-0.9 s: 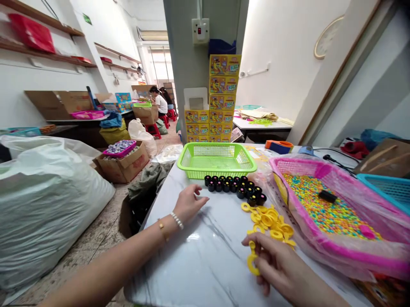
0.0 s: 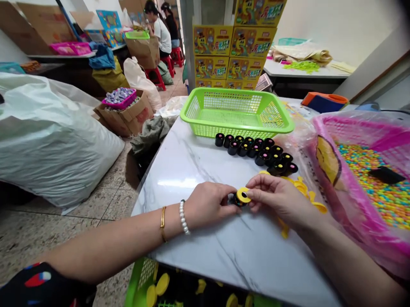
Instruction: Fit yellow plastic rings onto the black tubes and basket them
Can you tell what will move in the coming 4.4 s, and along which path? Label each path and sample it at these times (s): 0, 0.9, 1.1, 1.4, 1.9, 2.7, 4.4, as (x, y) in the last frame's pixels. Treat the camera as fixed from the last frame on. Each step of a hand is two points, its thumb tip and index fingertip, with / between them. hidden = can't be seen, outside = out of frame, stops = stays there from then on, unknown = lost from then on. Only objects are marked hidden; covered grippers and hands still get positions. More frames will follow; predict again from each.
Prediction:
yellow plastic ring with tab: (243, 195) (242, 199) (241, 200) (242, 197) (242, 200) (238, 205) hidden
black tube: (238, 200) (235, 201) (234, 201) (240, 202) (238, 204) (235, 208) hidden
left hand: (237, 210)/(239, 200) (241, 208)/(236, 202) (242, 208)/(240, 206) (249, 195)/(244, 203) (248, 212)/(247, 195) (244, 214)/(248, 215) outside/(211, 288)
right hand: (244, 192)/(249, 191) (241, 197)/(238, 194) (240, 196)/(240, 198) (240, 192)/(245, 197) (245, 193)/(249, 193) (238, 202)/(248, 201) (232, 146)/(235, 148)

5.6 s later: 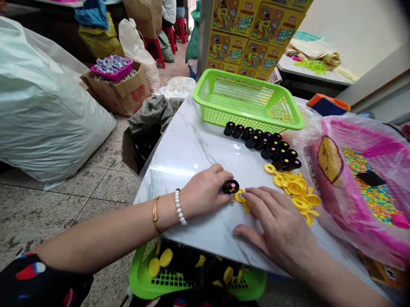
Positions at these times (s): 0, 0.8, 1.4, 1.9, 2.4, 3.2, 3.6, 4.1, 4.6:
black tube: (230, 187) (230, 186) (229, 189) (228, 188) (229, 189) (229, 191) (230, 191) (234, 189) (233, 195)
yellow plastic ring with tab: (241, 196) (247, 190) (231, 239) (235, 186) (235, 190) (236, 189) (237, 190) (238, 187) (238, 192)
left hand: (232, 200)/(234, 180) (234, 200)/(234, 186) (234, 202)/(234, 185) (231, 198)/(230, 194) (232, 200)/(232, 193) (234, 198)/(230, 195) (232, 197)/(229, 195) (239, 185)/(240, 198) (244, 184)/(237, 200)
right hand: (233, 230)/(241, 198) (249, 199)/(246, 194) (236, 263)/(230, 244) (238, 183)/(235, 181) (235, 187)/(232, 183) (233, 196)/(232, 185) stops

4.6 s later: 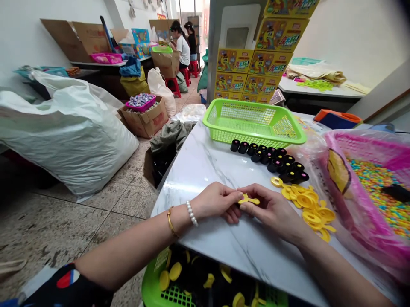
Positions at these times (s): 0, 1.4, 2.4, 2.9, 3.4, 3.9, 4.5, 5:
black tube: (241, 203) hidden (240, 200) (241, 201) (238, 197) (246, 196) (244, 203) (244, 206)
yellow plastic ring with tab: (245, 200) (244, 203) (245, 198) (246, 198) (244, 195) (249, 192) (249, 200) (247, 204)
left hand: (250, 192)/(245, 208) (247, 195)/(245, 211) (249, 207)/(250, 198) (249, 206)/(248, 203) (254, 211)/(251, 201) (254, 202)/(255, 201) (248, 208)/(251, 203) (245, 208)/(251, 206)
right hand: (242, 203)/(237, 194) (242, 194)/(240, 196) (257, 199)/(252, 199) (243, 201)/(250, 199) (242, 198)/(249, 198) (242, 188)/(249, 196) (264, 215)/(256, 203) (259, 220)/(247, 200)

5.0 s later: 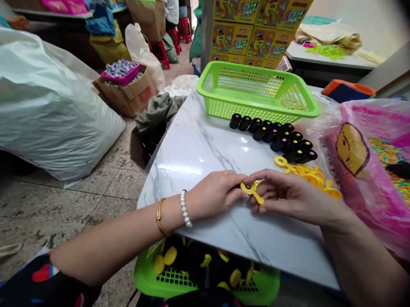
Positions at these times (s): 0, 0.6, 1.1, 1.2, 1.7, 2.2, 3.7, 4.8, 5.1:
black tube: (244, 190) (242, 191) (244, 263) (226, 300) hidden hidden hidden hidden hidden
yellow plastic ring with tab: (248, 188) (249, 192) (249, 258) (232, 297) hidden hidden hidden hidden hidden
black tube: (235, 121) (235, 121) (235, 121) (235, 121) (235, 121) (229, 126) (248, 186) (243, 192) (251, 190)
left hand: (246, 193)/(253, 191) (250, 204)/(244, 198) (250, 269)/(257, 237) (221, 288)/(240, 270) (233, 141)/(225, 132) (234, 135)/(229, 133) (253, 180)/(257, 199) (258, 201)/(257, 199) (265, 192)/(262, 204)
right hand: (262, 207)/(248, 184) (241, 189)/(248, 188) (270, 168)/(266, 168) (269, 163)/(266, 166) (283, 153)/(278, 156) (256, 192)/(257, 186) (250, 180)/(252, 182) (252, 187)/(253, 183) (253, 186)/(250, 183)

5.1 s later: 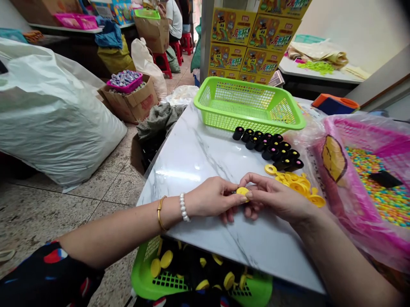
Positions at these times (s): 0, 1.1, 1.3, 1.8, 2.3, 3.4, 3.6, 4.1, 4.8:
yellow plastic ring with tab: (243, 192) (237, 185) (237, 181) hidden hidden hidden hidden hidden hidden
black tube: (238, 133) (238, 133) (238, 133) (238, 133) (237, 131) (240, 188) (234, 185) (238, 189) (238, 195)
yellow plastic ring with tab: hidden hidden hidden hidden hidden (267, 202) (254, 197) (253, 197) (261, 191)
left hand: (252, 199)/(251, 210) (240, 198)/(243, 183) (238, 191)/(237, 179) outside (238, 137)/(233, 132) (240, 197)/(244, 186) (238, 195)/(239, 183) (239, 195)/(244, 186) (238, 204)/(241, 193)
right hand: (242, 193)/(241, 190) (265, 177)/(254, 175) (270, 175)/(260, 175) (258, 177)/(256, 179) (305, 159)/(300, 160) (266, 207)/(266, 195) (251, 199)/(253, 196) (254, 202)/(246, 196) (257, 187)/(257, 189)

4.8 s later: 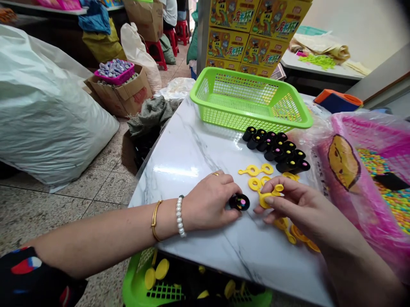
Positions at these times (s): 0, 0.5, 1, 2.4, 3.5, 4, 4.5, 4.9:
black tube: (240, 202) (238, 203) (237, 204) (245, 208) (249, 212) (252, 218) (240, 306) hidden
yellow plastic ring with tab: (266, 200) (248, 202) (246, 203) (251, 206) (252, 210) (258, 220) outside hidden
left hand: (240, 213)/(243, 200) (247, 215)/(243, 203) (247, 219)/(242, 212) (257, 216)/(257, 212) (257, 224)/(260, 207) (263, 235)/(258, 231) outside/(244, 300) outside/(254, 306)
right hand: (263, 195)/(262, 196) (248, 198)/(252, 197) (243, 200)/(250, 199) (251, 205)/(256, 194) (272, 213)/(265, 205) (254, 216)/(252, 207) (297, 208)/(296, 209) (283, 208)/(283, 206)

